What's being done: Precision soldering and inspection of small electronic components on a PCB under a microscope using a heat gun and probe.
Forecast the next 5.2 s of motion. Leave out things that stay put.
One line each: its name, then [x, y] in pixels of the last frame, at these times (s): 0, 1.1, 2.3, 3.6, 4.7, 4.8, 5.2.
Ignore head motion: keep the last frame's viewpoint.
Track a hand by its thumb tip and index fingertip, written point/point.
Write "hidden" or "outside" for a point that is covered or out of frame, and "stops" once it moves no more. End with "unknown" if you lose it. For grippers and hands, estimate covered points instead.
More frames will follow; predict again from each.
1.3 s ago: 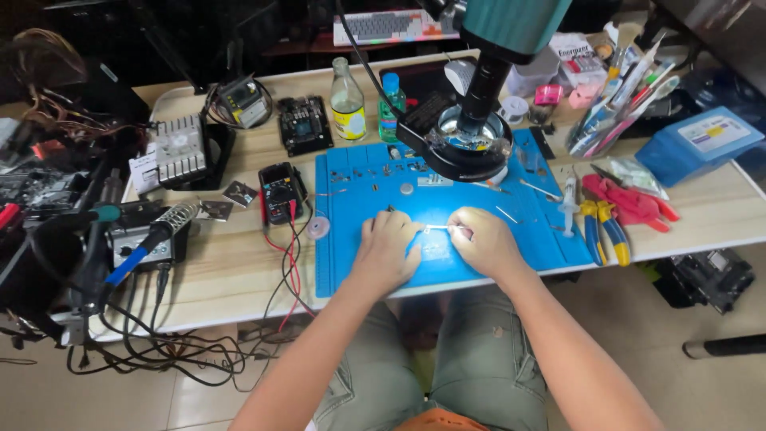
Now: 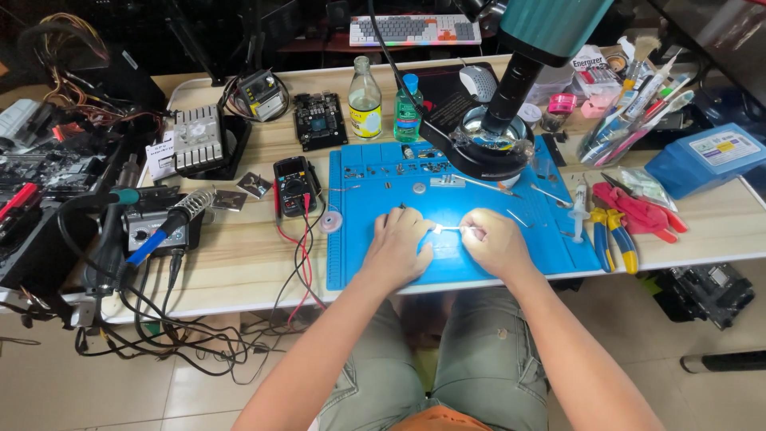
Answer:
left hand: [427, 247]/[428, 233] [426, 248]/[428, 233] [416, 235]/[421, 232] [423, 234]/[423, 230] [429, 227]/[419, 239] stops

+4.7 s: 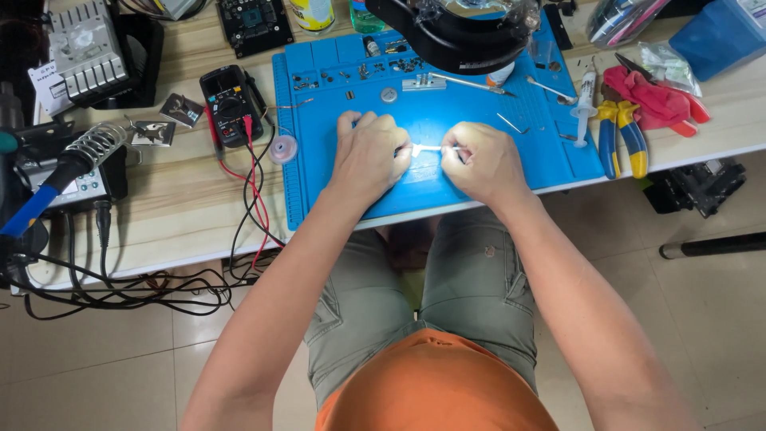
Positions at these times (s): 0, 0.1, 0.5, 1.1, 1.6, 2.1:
white cotton swab: [436, 148] [435, 152] [436, 147] [449, 138] [451, 136] [438, 143]
left hand: [404, 145]/[392, 162] [404, 145]/[393, 161] [404, 146]/[393, 161] [409, 149]/[402, 149] [410, 142]/[410, 145] [402, 145]/[403, 145]

